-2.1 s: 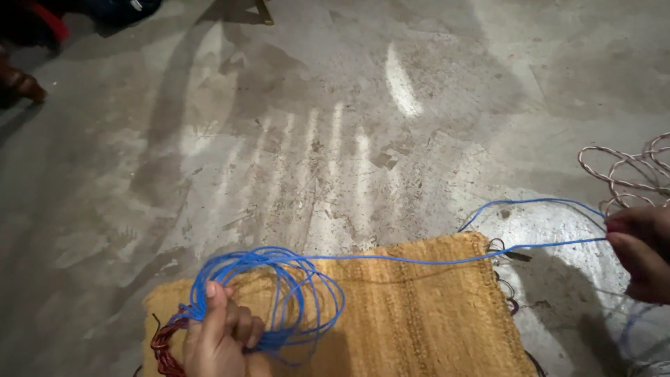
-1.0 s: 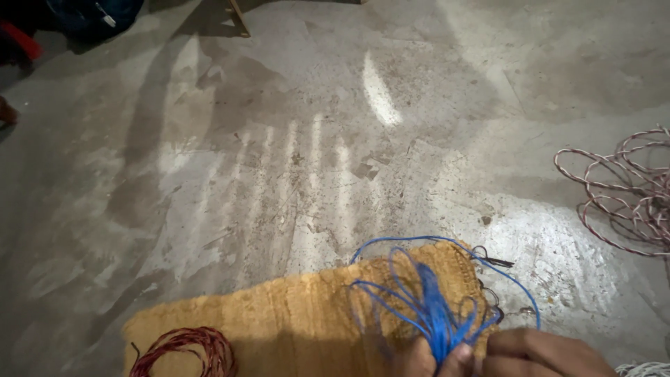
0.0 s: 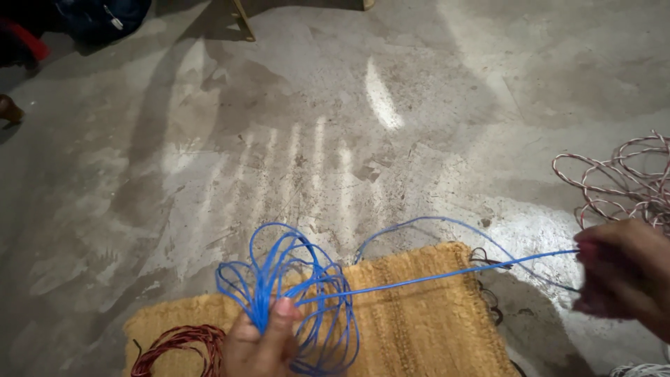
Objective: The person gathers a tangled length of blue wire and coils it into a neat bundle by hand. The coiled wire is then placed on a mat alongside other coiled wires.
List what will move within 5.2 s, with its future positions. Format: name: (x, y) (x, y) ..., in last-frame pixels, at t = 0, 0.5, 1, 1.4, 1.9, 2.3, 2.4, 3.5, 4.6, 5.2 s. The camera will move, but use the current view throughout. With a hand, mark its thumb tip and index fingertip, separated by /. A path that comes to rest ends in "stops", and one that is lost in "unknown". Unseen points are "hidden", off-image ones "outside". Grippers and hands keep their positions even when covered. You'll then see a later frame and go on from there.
blue wire: (288, 298) (281, 296) (428, 305) (365, 288) (292, 284) (309, 286) (335, 284) (291, 287) (355, 298) (261, 295)
maroon cloth: (595, 283) (597, 276) (483, 359) (487, 329) (557, 271) (562, 257) (529, 283) (537, 283) (497, 314) (568, 276)
left hand: (285, 305)/(290, 314) (278, 289)/(282, 298) (447, 334)/(444, 316) (397, 304)/(397, 300) (295, 276)/(302, 281) (320, 283)/(319, 293) (353, 287)/(354, 296) (279, 278)/(289, 287) (345, 293)/(349, 306) (191, 297)/(216, 300)
right hand: (598, 260)/(590, 244) (595, 248)/(587, 228) (480, 350)/(466, 315) (488, 335)/(469, 301) (544, 258)/(543, 241) (575, 244)/(560, 223) (548, 270)/(534, 247) (516, 275)/(515, 258) (488, 310)/(482, 285) (561, 246)/(558, 230)

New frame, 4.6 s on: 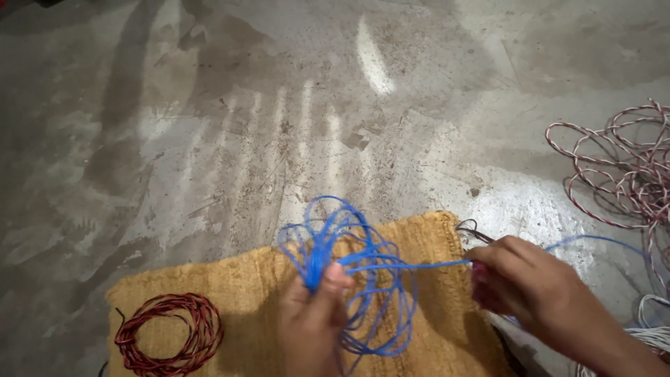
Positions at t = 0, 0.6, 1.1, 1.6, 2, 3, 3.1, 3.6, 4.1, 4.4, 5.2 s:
blue wire: (345, 274) (248, 272) (296, 263) (411, 276) (398, 274) (365, 270) (403, 280) (369, 263) (316, 253) (323, 255) (390, 251)
maroon cloth: (487, 288) (559, 250) (469, 319) (477, 337) (486, 287) (506, 289) (485, 315) (465, 294) (534, 255) (577, 220) (483, 299)
left hand: (334, 269)/(338, 282) (174, 275)/(202, 277) (302, 258)/(313, 259) (444, 307)/(450, 301) (424, 293)/(429, 283) (394, 285)/(392, 277) (424, 302)/(425, 292) (398, 284)/(401, 286) (339, 258)/(340, 253) (343, 253)/(346, 251) (423, 264)/(415, 276)
right hand: (478, 285)/(473, 260) (553, 221)/(552, 205) (477, 330)/(461, 305) (467, 341)/(453, 312) (480, 296)/(469, 262) (526, 284)/(533, 256) (498, 303)/(499, 276) (465, 308)/(455, 277) (519, 239)/(520, 222) (585, 186)/(588, 175) (471, 284)/(464, 260)

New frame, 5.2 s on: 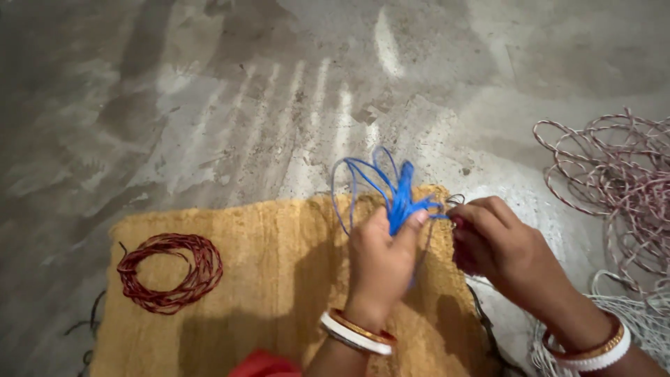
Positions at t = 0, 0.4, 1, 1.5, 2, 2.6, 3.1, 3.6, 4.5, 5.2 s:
blue wire: (393, 204) (342, 186) (400, 201) (417, 216) (370, 203) (307, 198) (295, 209) (356, 215) (416, 245) (410, 256)
maroon cloth: (466, 249) (510, 240) (490, 268) (472, 277) (487, 258) (534, 232) (496, 261) (453, 351) (514, 275) (471, 270)
left hand: (421, 212)/(412, 225) (362, 180)/(363, 188) (438, 215)/(428, 232) (456, 235)/(436, 257) (398, 201)/(398, 211) (312, 179)/(315, 179) (281, 179)/(296, 186) (381, 201)/(392, 219) (442, 246)/(433, 266) (435, 249)/(429, 266)
right hand: (458, 237)/(453, 217) (511, 216)/(509, 196) (569, 244)/(558, 206) (501, 253)/(505, 226) (494, 244)/(495, 232) (540, 217)/(548, 203) (498, 263)/(498, 257) (455, 359)/(455, 347) (533, 255)/(537, 229) (488, 257)/(489, 211)

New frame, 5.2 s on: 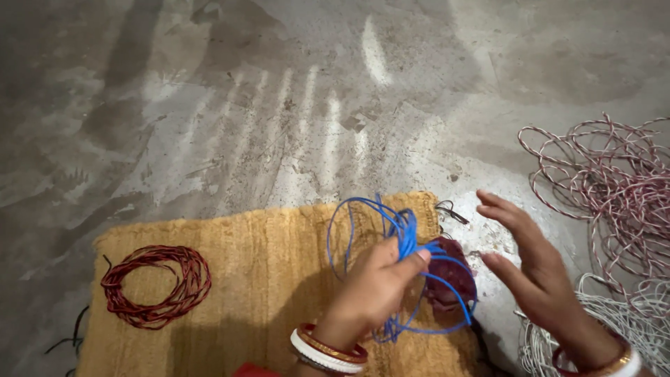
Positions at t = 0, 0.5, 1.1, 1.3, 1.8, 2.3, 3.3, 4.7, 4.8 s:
blue wire: (400, 262) (444, 300) (446, 309) (449, 306) (461, 300) (463, 302) (440, 319) (465, 310) (461, 305)
left hand: (425, 254)/(419, 272) (440, 295)/(432, 290) (448, 259)/(445, 279) (451, 259)/(450, 278) (468, 302)/(451, 291) (462, 296)/(456, 282) (443, 286)/(437, 301) (482, 321)/(485, 284) (478, 313)/(482, 277)
right hand: (477, 261)/(477, 216) (450, 303)/(445, 257) (465, 298)/(460, 282) (486, 285)/(475, 278) (474, 252)/(463, 268) (461, 274)/(463, 303) (455, 312)/(448, 292) (478, 285)/(472, 289) (476, 280)/(466, 286)

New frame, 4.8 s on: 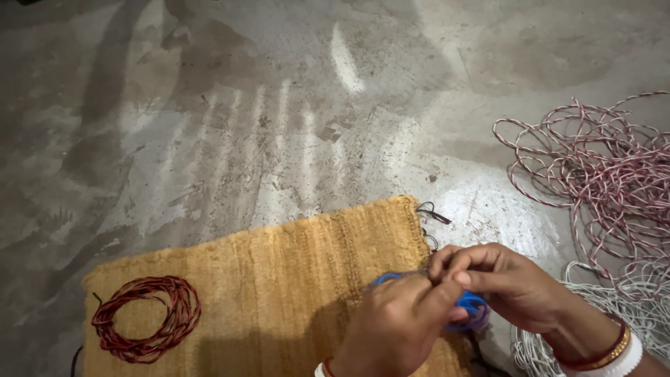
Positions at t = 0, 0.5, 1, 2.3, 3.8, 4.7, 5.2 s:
blue wire: (448, 306) (439, 294) (413, 300) (296, 273) (278, 277) (282, 262) (299, 273)
left hand: (463, 313)/(463, 278) (424, 284)/(446, 251) (400, 263)/(388, 259) (233, 253)/(243, 249) (240, 242)/(232, 243) (240, 271)/(250, 263) (269, 283)/(272, 279)
right hand: (463, 279)/(454, 285) (458, 272)/(434, 267) (430, 293)/(421, 285) (328, 256)/(321, 246) (290, 258)/(299, 252) (312, 284)/(296, 280) (322, 318)/(304, 301)

